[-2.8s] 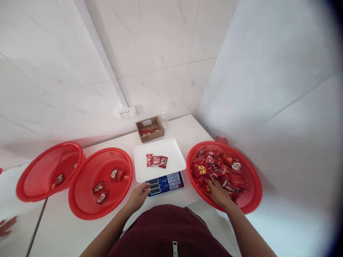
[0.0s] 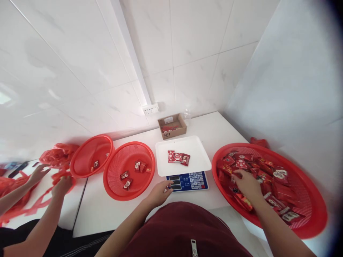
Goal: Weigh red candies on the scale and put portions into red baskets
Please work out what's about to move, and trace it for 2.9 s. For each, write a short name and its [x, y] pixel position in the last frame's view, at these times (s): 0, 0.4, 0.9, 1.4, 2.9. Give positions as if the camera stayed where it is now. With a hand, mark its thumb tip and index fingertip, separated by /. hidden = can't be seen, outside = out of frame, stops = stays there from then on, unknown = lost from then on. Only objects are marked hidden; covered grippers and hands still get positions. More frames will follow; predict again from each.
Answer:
small red candy packet with white label: [236, 176] [164, 160] stops
left hand: [172, 190]/[173, 184] [173, 191]/[175, 185] [173, 192]/[176, 186] [173, 192]/[176, 186] [183, 163]/[182, 154]
right hand: [232, 174]/[230, 173] [198, 163]/[197, 158] [235, 187]/[238, 179] [242, 182]/[243, 180] [214, 185]/[217, 176]

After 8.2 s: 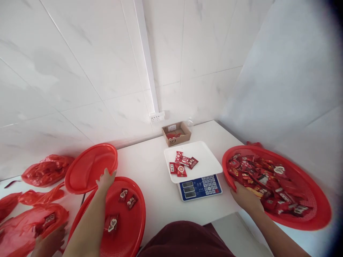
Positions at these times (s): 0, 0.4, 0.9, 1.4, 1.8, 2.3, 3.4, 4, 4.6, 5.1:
red mesh basket: [92, 168] [99, 165] [119, 159] [142, 162] [146, 159] stops
small red candy packet with white label: [173, 168] [173, 168] [173, 168] [173, 168] [173, 168] [177, 166] [138, 159] stops
red candy packet with round logo: [181, 171] [181, 171] [181, 171] [181, 171] [181, 171] [182, 170] [152, 165] stops
left hand: [114, 170]/[107, 170] [116, 176]/[119, 164] [122, 182]/[131, 172] [142, 185]/[141, 186] [160, 182]/[159, 173] [185, 175]/[186, 167] [199, 168]/[195, 160] [164, 166]/[157, 157] [167, 173]/[164, 167] [186, 186]/[185, 177]
right hand: [233, 187]/[231, 185] [233, 187]/[231, 186] [232, 187]/[232, 183] [233, 187]/[232, 183] [234, 187]/[232, 185] [234, 188]/[230, 185] [232, 187]/[228, 185] [230, 188]/[229, 183] [248, 177]/[248, 171] [242, 178]/[244, 170]

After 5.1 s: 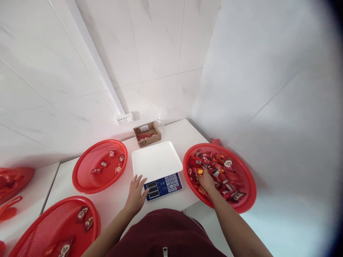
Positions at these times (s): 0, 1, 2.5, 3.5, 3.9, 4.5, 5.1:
red and yellow candy packet: [199, 171] [153, 159] stops
bunch of red candy packets: hidden hidden [182, 160] [157, 167] stops
left hand: [146, 188]/[147, 180] [146, 192]/[147, 183] [149, 195]/[150, 186] [154, 190]/[154, 177] [153, 188]/[155, 179] [155, 192]/[156, 183] [160, 191]/[160, 183]
right hand: [199, 174]/[202, 166] [193, 172]/[189, 166] [181, 157]/[184, 151] [179, 170]/[178, 163] [197, 183]/[198, 174] [197, 169]/[197, 162] [197, 167]/[196, 170]

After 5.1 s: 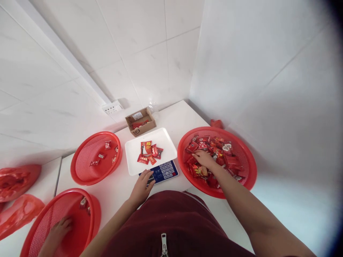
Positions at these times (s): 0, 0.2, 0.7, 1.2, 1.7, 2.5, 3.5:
red and white candy packet: hidden hidden hidden [193, 147] [190, 151] [145, 198] [141, 202]
left hand: [153, 181]/[154, 173] [155, 180]/[155, 172] [158, 178]/[158, 170] [159, 180]/[159, 171] [162, 183]/[162, 176] [145, 188]/[150, 198] [139, 193]/[140, 203]
right hand: [193, 153]/[193, 156] [193, 152]/[190, 145] [191, 145]/[194, 144] [191, 146]/[193, 148] [188, 150]/[186, 155] [141, 188]/[144, 199] [136, 199]/[142, 212]

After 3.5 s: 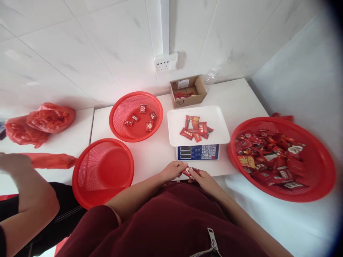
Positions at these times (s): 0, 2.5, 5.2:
red mesh basket: [103, 173] [103, 173] [142, 143]
red mesh basket: [136, 116] hidden [79, 165]

